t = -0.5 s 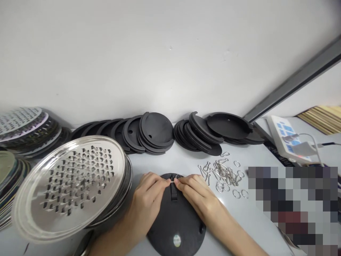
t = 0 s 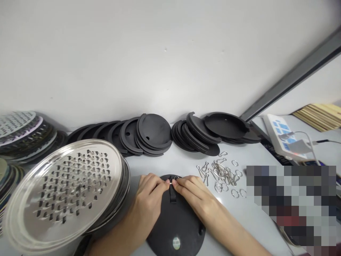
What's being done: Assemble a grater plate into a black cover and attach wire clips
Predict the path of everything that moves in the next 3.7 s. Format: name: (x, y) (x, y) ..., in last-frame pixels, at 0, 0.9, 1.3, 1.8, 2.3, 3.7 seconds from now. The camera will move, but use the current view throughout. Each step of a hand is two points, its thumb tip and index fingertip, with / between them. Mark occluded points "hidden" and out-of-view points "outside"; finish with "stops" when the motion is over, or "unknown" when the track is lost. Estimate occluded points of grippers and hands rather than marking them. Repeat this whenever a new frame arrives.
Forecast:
left hand: (166, 184)/(171, 190) (162, 188)/(172, 182) (164, 188)/(174, 188) (167, 188)/(175, 191) (168, 190)/(175, 191) (165, 191)/(171, 178)
right hand: (183, 196)/(171, 188) (183, 190)/(172, 183) (184, 192)/(175, 188) (186, 200)/(173, 185) (190, 199)/(175, 186) (186, 196)/(178, 190)

